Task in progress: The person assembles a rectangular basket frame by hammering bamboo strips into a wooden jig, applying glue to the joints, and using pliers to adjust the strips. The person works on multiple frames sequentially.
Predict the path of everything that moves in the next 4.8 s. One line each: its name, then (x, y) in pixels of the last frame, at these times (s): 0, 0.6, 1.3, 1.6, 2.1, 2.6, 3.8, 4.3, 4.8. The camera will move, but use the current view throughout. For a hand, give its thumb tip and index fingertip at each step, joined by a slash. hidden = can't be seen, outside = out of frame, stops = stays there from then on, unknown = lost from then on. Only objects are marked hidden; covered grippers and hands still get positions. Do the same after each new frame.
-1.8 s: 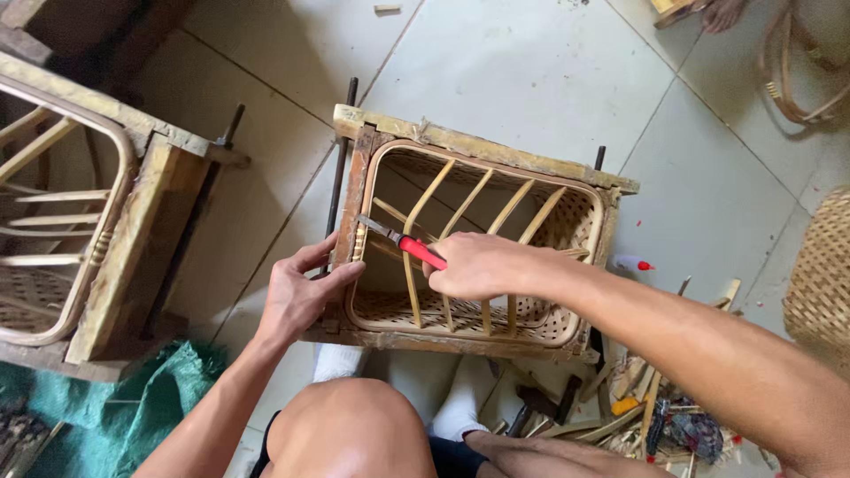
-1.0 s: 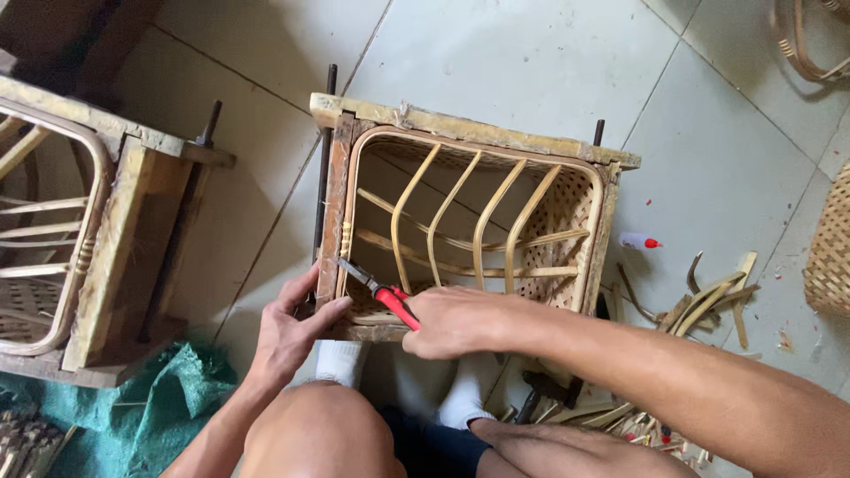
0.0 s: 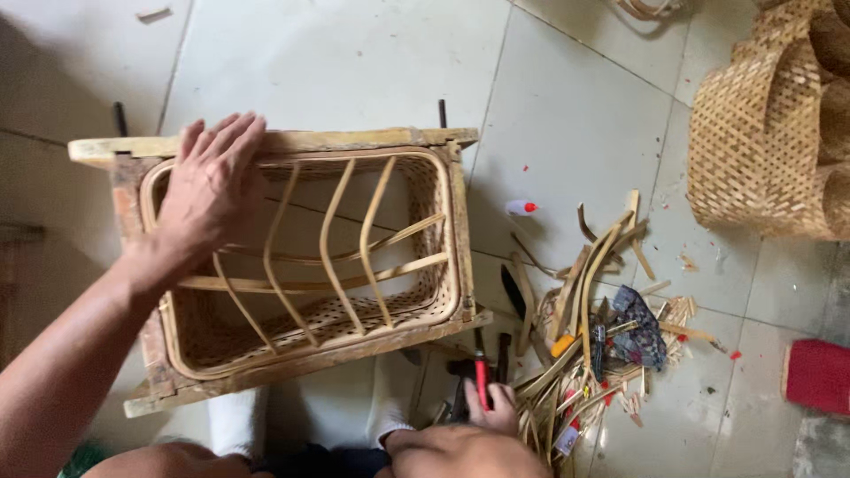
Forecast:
red-handled pliers: (481, 370) (471, 325) stops
dark metal hammer: (460, 381) (460, 381) (472, 385) (479, 367) (405, 342) (450, 332) (212, 158) (144, 236) (516, 331)
wooden jig with woven basket frame: (305, 259) (310, 255) (299, 256) (310, 251) (313, 250) (313, 241) (301, 267) (316, 232) (276, 246)
left hand: (255, 156)/(261, 112) (249, 232)/(215, 167) (197, 243)/(178, 190) (218, 401)/(241, 359) (212, 407)/(251, 362) (209, 400)/(248, 359) (146, 238)/(141, 206) (122, 323)/(150, 304) (225, 424)/(214, 346)
right hand: (468, 386)/(481, 393) (460, 344)/(477, 324) (451, 399)/(465, 375) (450, 415)/(453, 384) (430, 361)/(426, 338) (463, 359)/(455, 343) (234, 185)/(232, 164) (171, 258)/(161, 237) (509, 344)/(527, 326)

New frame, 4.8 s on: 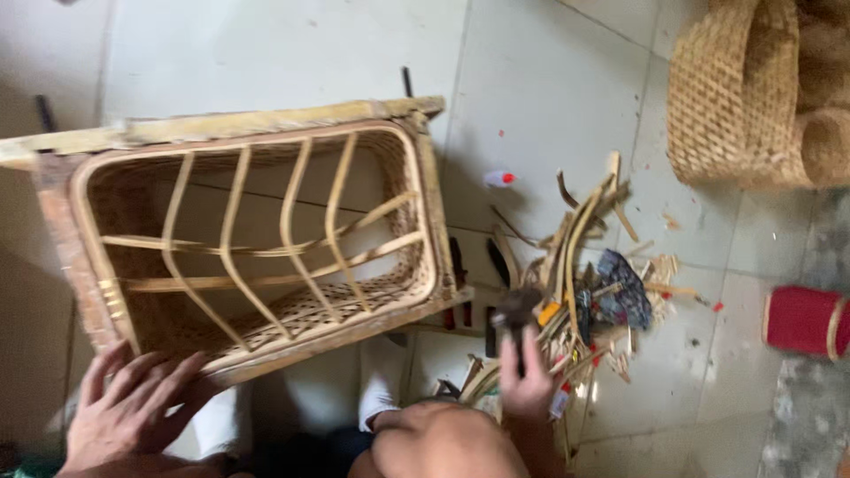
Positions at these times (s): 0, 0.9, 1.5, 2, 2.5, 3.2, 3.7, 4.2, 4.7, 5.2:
dark metal hammer: (515, 319) (446, 355) stops
small glue bottle with red cap: (498, 178) (498, 178) (562, 137) (369, 152) (265, 172) (242, 175) (290, 174) (347, 170) (355, 165) (383, 158)
wooden jig with woven basket frame: (255, 246) (261, 240) (279, 251) (301, 260) (307, 246) (303, 246) (300, 251) (298, 254) (294, 253) (283, 254)
left hand: (219, 429)/(199, 352) (194, 389)/(188, 354) (211, 413)/(187, 353) (149, 219)/(67, 177) (161, 221)/(122, 194) (165, 222)/(99, 186) (162, 222)/(100, 187) (159, 224)/(95, 188) (155, 224)/(104, 191) (139, 226)/(86, 191)
right hand: (508, 333)/(526, 313) (495, 300)/(496, 287) (563, 150)/(556, 132) (372, 196)/(362, 150) (275, 200)/(261, 156) (258, 197)/(241, 161) (298, 196)/(289, 158) (352, 189)/(351, 154) (359, 181)/(359, 151) (387, 175)/(387, 141)

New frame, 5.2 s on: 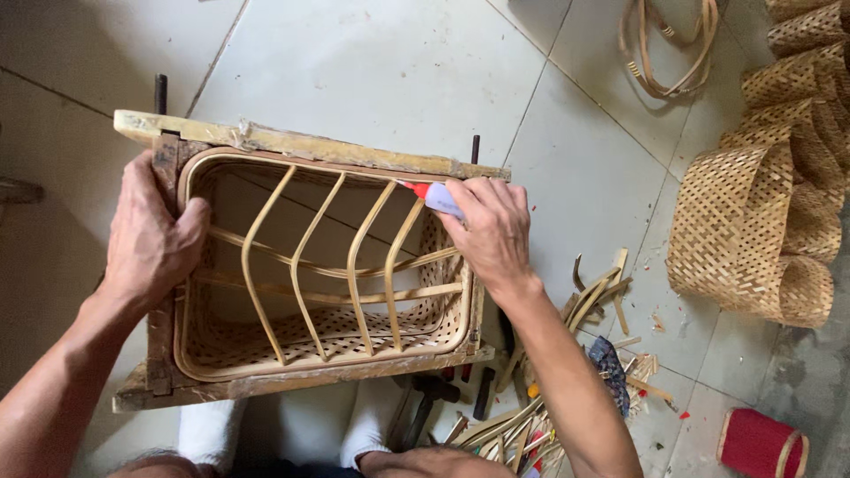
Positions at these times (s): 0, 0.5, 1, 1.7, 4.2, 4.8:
small glue bottle with red cap: (441, 198) (458, 197) (500, 204) (474, 280) (456, 374) (463, 344)
wooden jig with woven basket frame: (321, 263) (320, 263) (311, 266) (287, 266) (284, 247) (352, 242)
left hand: (194, 203)/(153, 158) (192, 206)/(151, 161) (185, 202)/(148, 156) (178, 195)/(157, 160) (195, 198)/(171, 176) (264, 130)/(247, 124)
right hand: (438, 213)/(450, 184) (459, 207)/(464, 184) (500, 215)/(510, 191) (478, 280)/(466, 284) (455, 373)/(451, 389) (456, 364)/(470, 323)

